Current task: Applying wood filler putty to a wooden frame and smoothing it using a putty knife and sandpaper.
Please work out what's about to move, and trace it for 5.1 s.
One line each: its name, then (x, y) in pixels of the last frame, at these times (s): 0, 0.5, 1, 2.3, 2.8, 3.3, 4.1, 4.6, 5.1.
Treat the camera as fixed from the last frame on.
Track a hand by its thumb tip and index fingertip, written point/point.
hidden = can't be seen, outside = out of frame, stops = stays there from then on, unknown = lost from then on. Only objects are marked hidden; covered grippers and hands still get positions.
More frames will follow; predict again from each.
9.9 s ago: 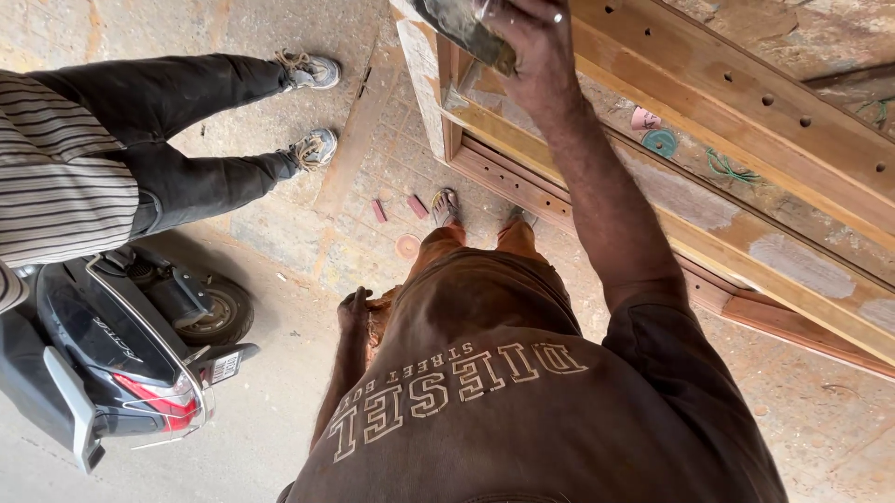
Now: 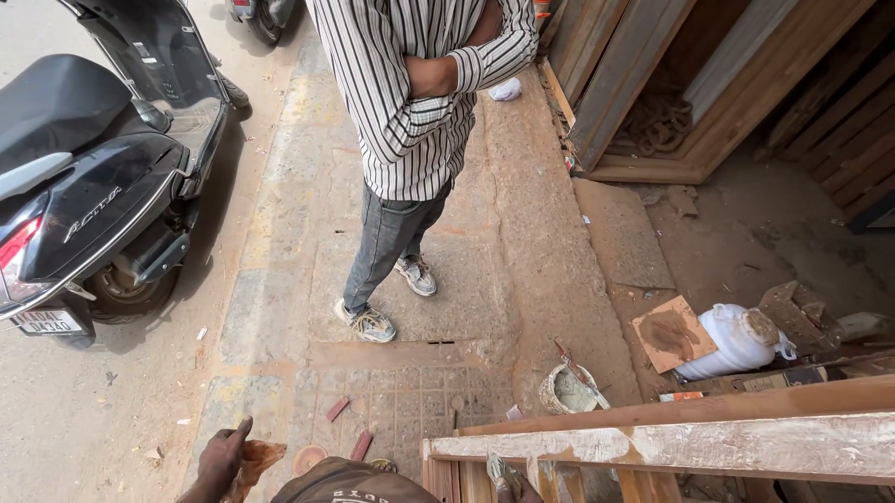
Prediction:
metal putty knife blade: hidden (502, 487) (500, 485) (503, 472) outside outside outside outside outside
orange stained rag: (257, 464) (286, 446) (286, 445) (224, 457) (330, 461) (334, 455) (340, 446) outside outside
left hand: (252, 419)/(243, 431) (294, 397)/(283, 410) (300, 392)/(289, 404) (295, 423)/(277, 427) (355, 435)/(343, 434) unknown

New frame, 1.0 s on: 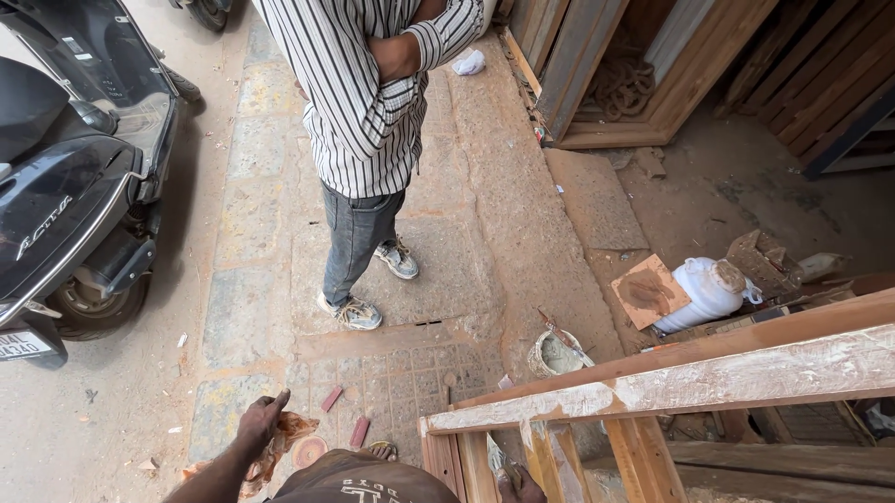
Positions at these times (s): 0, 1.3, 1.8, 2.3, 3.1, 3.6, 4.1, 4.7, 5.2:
metal putty knife blade: (496, 458) (499, 446) outside outside outside outside outside outside outside
orange stained rag: (280, 444) (218, 463) (327, 454) (330, 449) (336, 439) outside outside (296, 488) (322, 471)
left hand: (288, 390)/(279, 403) (287, 422)/(269, 427) (350, 426)/(338, 427) unknown
right hand: (501, 476)/(509, 461) (502, 454)/(513, 442) outside outside outside outside outside outside outside

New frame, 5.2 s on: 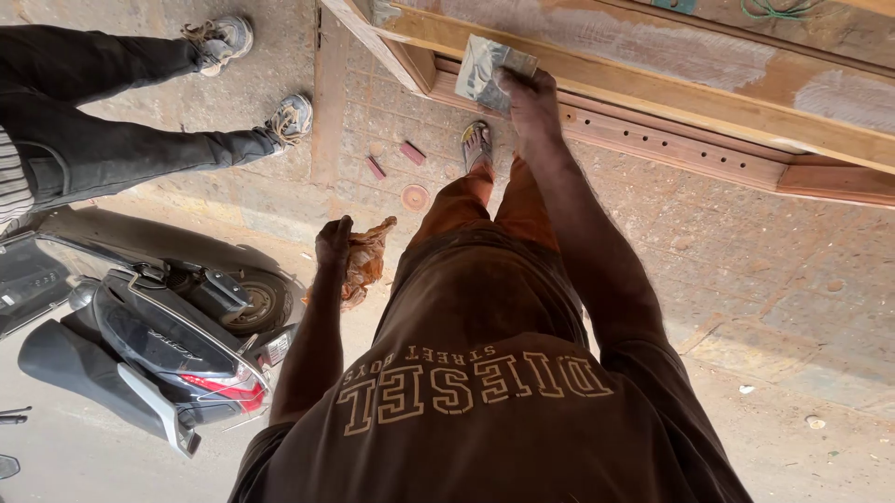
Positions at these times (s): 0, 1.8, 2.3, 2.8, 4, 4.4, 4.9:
metal putty knife blade: (491, 73) hidden hidden hidden outside outside outside
orange stained rag: (364, 260) (415, 301) (406, 259) (413, 273) (414, 288) (406, 287) (416, 295)
left hand: (349, 217)/(351, 225) (413, 288)/(407, 289) (369, 236)/(382, 236) (393, 259)/(404, 266) (380, 262)/(391, 262) (373, 257)/(384, 260) (392, 262)/(402, 266)

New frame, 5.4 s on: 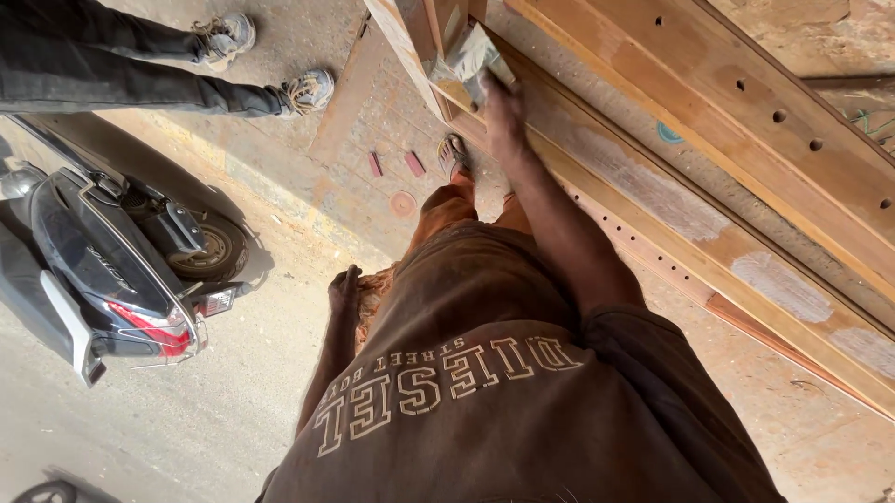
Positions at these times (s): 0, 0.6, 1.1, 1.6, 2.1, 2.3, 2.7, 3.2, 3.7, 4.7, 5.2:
metal putty knife blade: (477, 60) (485, 29) outside (474, 38) (501, 107) (548, 179) (554, 277) (521, 351) (538, 420) (635, 487) outside
orange stained rag: (372, 299) (376, 290) (383, 275) (389, 291) (384, 270) (384, 268) (356, 304) (343, 288) (446, 298) (642, 362) (698, 404)
left hand: (353, 265)/(361, 269) (357, 250)/(366, 255) (360, 241)/(369, 245) (369, 257)/(379, 265) (370, 226)/(375, 230) (377, 230)/(380, 233) (350, 266)/(355, 272) (356, 251)/(355, 254) (478, 278)/(473, 275) (699, 366)/(681, 355) (749, 402)/(730, 391)
right hand: (480, 75)/(474, 76) (495, 20)/(498, 14) outside unknown

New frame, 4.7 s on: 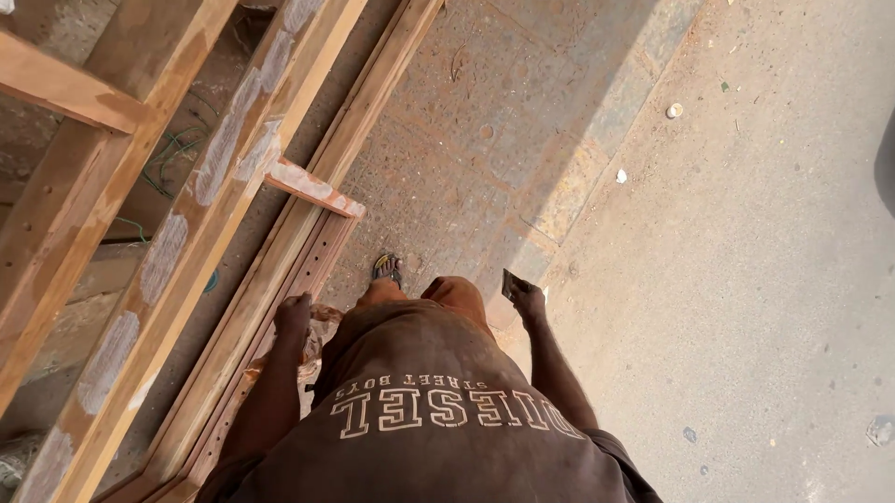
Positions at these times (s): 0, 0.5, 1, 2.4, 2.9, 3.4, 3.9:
metal putty knife blade: (512, 285) (559, 222) (611, 31) outside (402, 113) (254, 345) (275, 347)
orange stained rag: (310, 349) (371, 264) (440, 117) (623, 144) (581, 215) (486, 320) (441, 494)
left hand: (308, 292)/(309, 303) (362, 214)/(360, 229) (429, 78)/(430, 97) (592, 164)/(598, 165) (560, 244)/(567, 236) (473, 359)/(476, 345) outside
right hand: (510, 285)/(510, 282) (558, 213)/(558, 214) (614, 31)/(610, 36) outside (403, 113)/(397, 110) (258, 341)/(254, 339) (274, 350)/(272, 349)

